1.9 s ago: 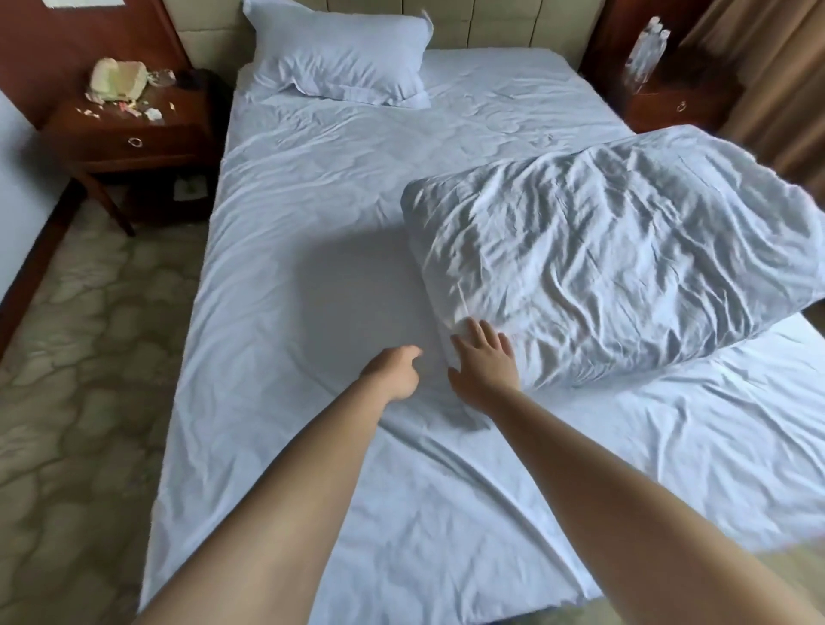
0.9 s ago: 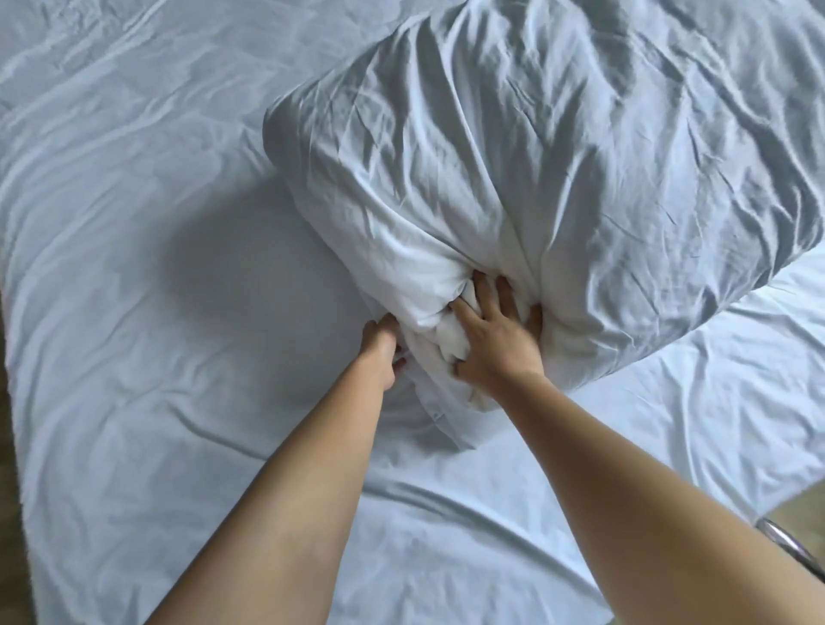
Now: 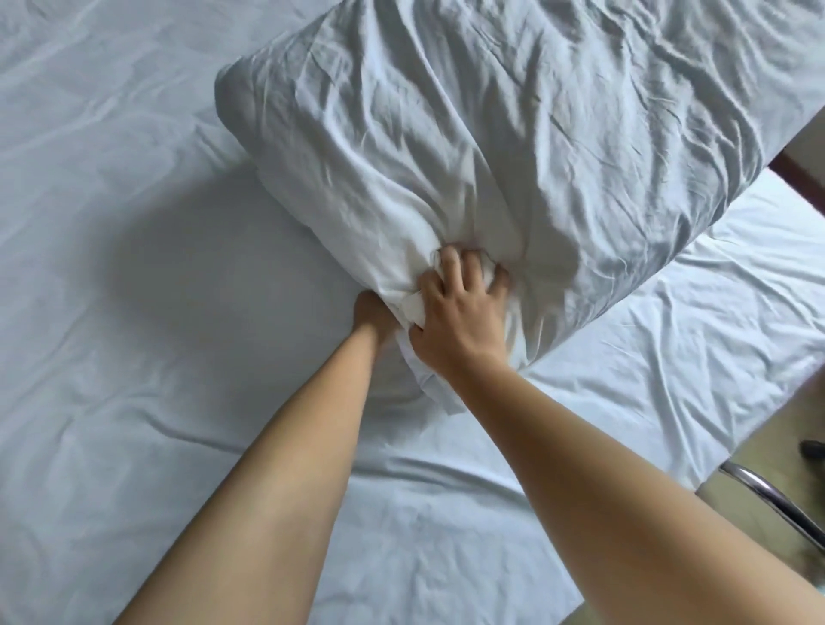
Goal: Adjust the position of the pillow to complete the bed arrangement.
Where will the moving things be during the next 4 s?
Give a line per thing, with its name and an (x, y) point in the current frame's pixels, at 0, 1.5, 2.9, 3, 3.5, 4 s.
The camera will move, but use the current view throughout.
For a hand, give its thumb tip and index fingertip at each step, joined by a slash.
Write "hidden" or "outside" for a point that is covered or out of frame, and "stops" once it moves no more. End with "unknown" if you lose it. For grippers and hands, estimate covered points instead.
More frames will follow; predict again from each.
folded white duvet: (522, 148) (481, 201) (531, 152) stops
left hand: (397, 304)/(393, 292) (350, 328)/(390, 268) (208, 435)/(269, 359) (164, 425)/(227, 351) outside (88, 239)/(161, 199)
right hand: (420, 337)/(437, 292) (424, 315)/(415, 303) (364, 442)/(364, 391) (314, 449)/(321, 394) (6, 419)/(54, 353) (202, 289)/(227, 208)

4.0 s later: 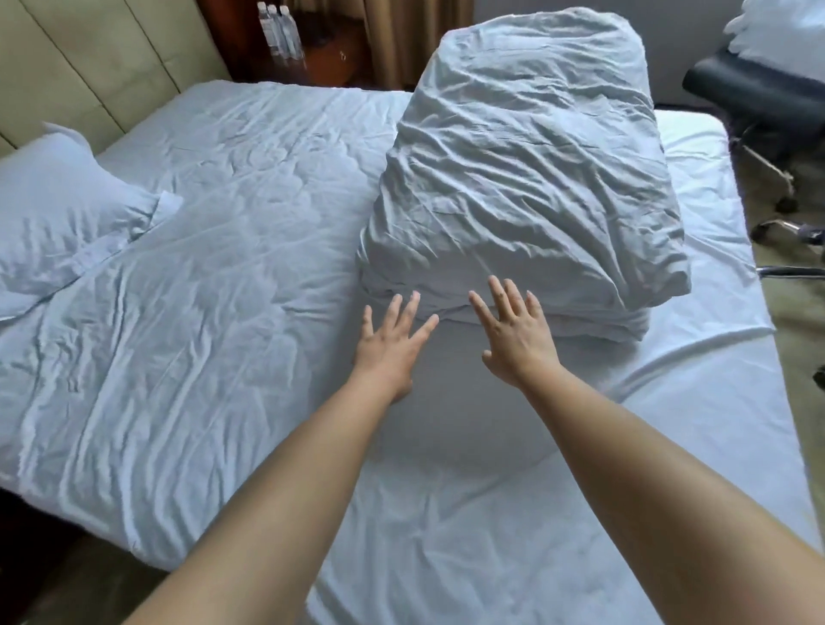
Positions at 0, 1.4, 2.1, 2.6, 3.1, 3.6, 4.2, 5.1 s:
folded white duvet: (528, 167) (528, 206) (465, 249) (397, 291) (348, 308) (355, 311) (355, 311) (371, 300)
left hand: (399, 366)/(433, 307) (438, 268)/(436, 278) (351, 338)/(349, 353) (264, 381)/(263, 391) (192, 430)/(210, 439) (135, 455)/(177, 442) (129, 362)/(168, 335) (253, 286)/(235, 275)
right hand: (481, 343)/(473, 283) (466, 276)/(464, 281) (392, 355)/(388, 362) (296, 400)/(297, 406) (237, 468)/(246, 439) (187, 489)/(202, 456) (154, 401)/(186, 354) (266, 297)/(309, 272)

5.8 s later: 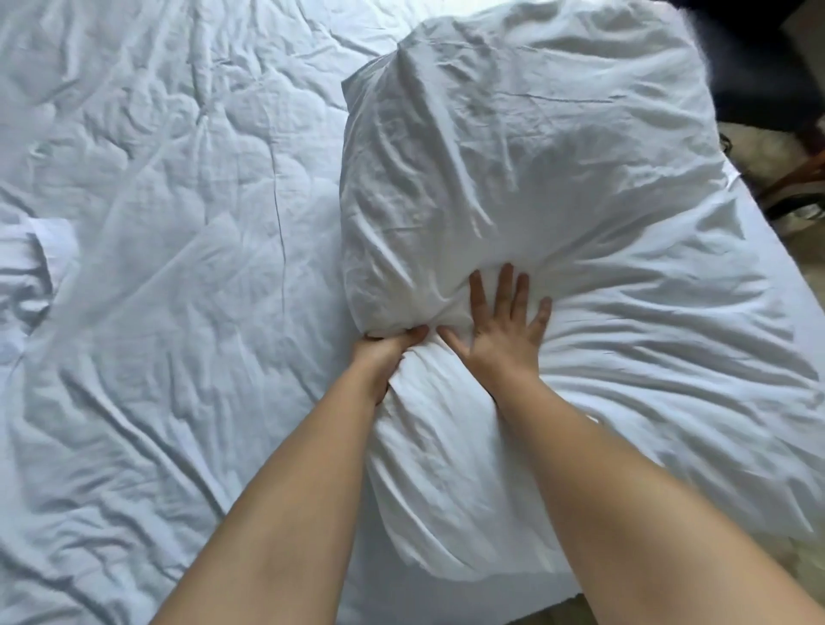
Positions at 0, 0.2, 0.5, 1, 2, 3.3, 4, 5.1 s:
folded white duvet: (554, 277) (540, 300) (482, 342) (450, 351) (304, 414) (257, 416) stops
left hand: (432, 325)/(404, 332) (406, 356)/(381, 362) (279, 408)/(266, 403) (245, 464)/(229, 459) outside outside (106, 340)/(65, 269) (170, 232)/(169, 199)
right hand: (440, 328)/(477, 270) (419, 352)/(453, 288) (305, 392)/(356, 316) (264, 458)/(308, 377) outside (28, 593)/(63, 467) (124, 335)/(130, 271) (226, 232)/(258, 200)

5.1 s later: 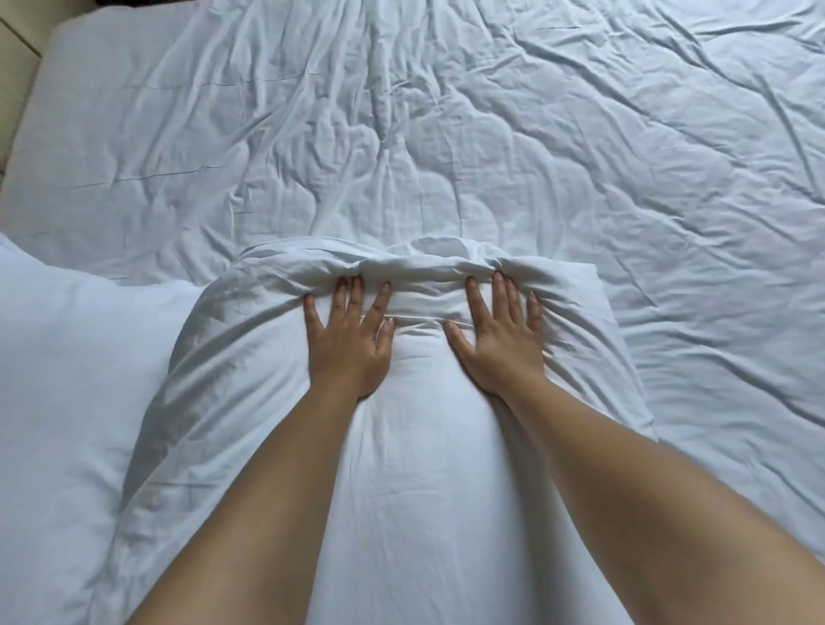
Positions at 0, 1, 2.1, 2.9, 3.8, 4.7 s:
white pillow: (64, 412) (64, 412) (64, 412) (64, 412) (64, 412) (127, 474)
left hand: (387, 316)/(383, 276) (352, 326)/(328, 286) (361, 326)/(340, 289) outside outside outside
right hand: (448, 321)/(472, 275) (480, 329)/(508, 286) (470, 325)/(490, 294) outside outside (29, 576)/(154, 520)

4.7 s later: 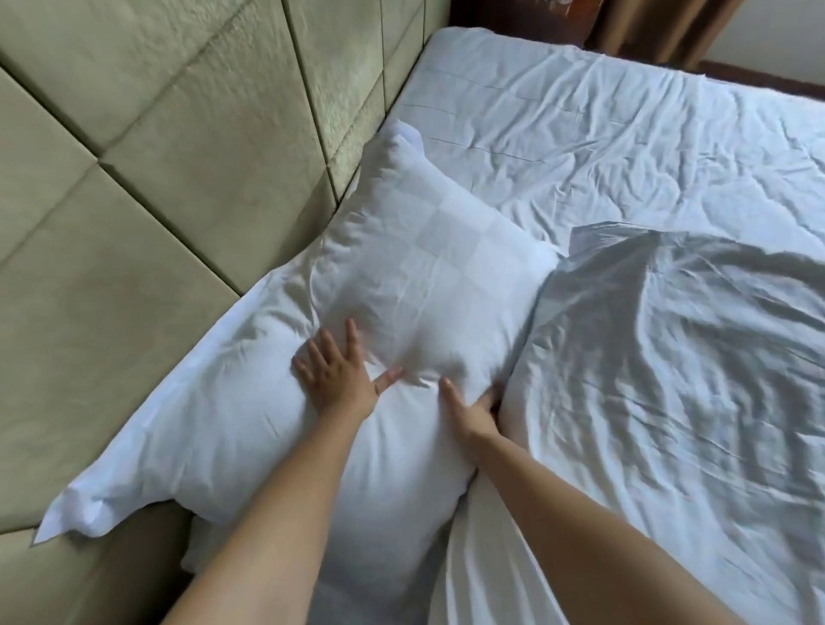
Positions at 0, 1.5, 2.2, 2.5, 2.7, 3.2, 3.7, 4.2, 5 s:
white pillow: (355, 361) (505, 366) (657, 454) (633, 451) stops
left hand: (402, 366)/(342, 319) outside/(612, 412) outside outside outside outside (796, 347)/(787, 303) outside/(804, 368) outside
right hand: (444, 380)/(501, 387) outside outside outside outside outside outside outside outside

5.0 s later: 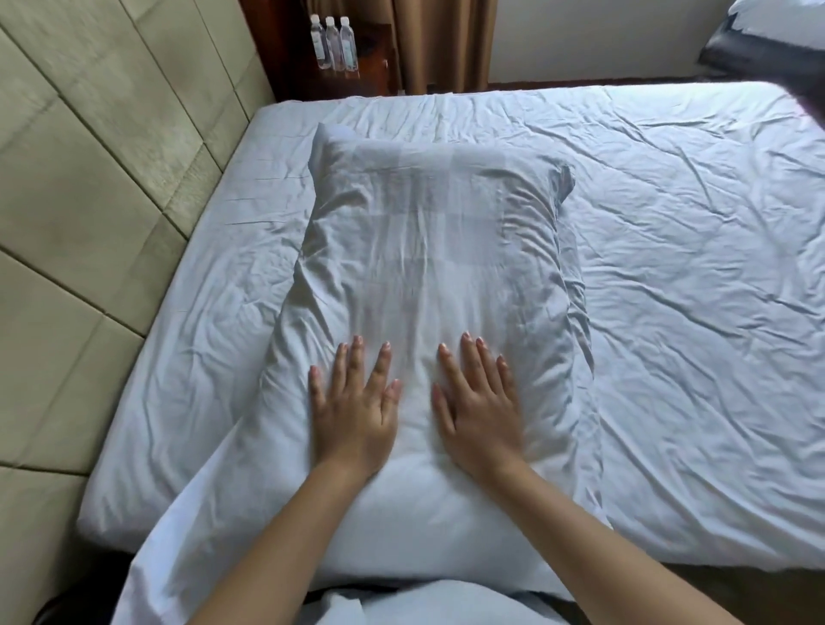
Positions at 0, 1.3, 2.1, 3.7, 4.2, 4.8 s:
folded white duvet: (586, 432) (586, 432) (338, 293) (224, 277) (125, 294) (103, 330)
white pillow: (419, 367) (419, 367) (419, 367) (344, 276) (264, 261) (266, 285)
left hand: (396, 384)/(385, 346) (273, 332)/(282, 343) (311, 366)/(300, 345) (159, 373)/(153, 368) (60, 363)/(65, 363) (78, 368)/(83, 364)
right hand: (439, 388)/(445, 348) (282, 295)/(286, 272) (318, 329)/(304, 314) (173, 301)/(181, 305) unknown

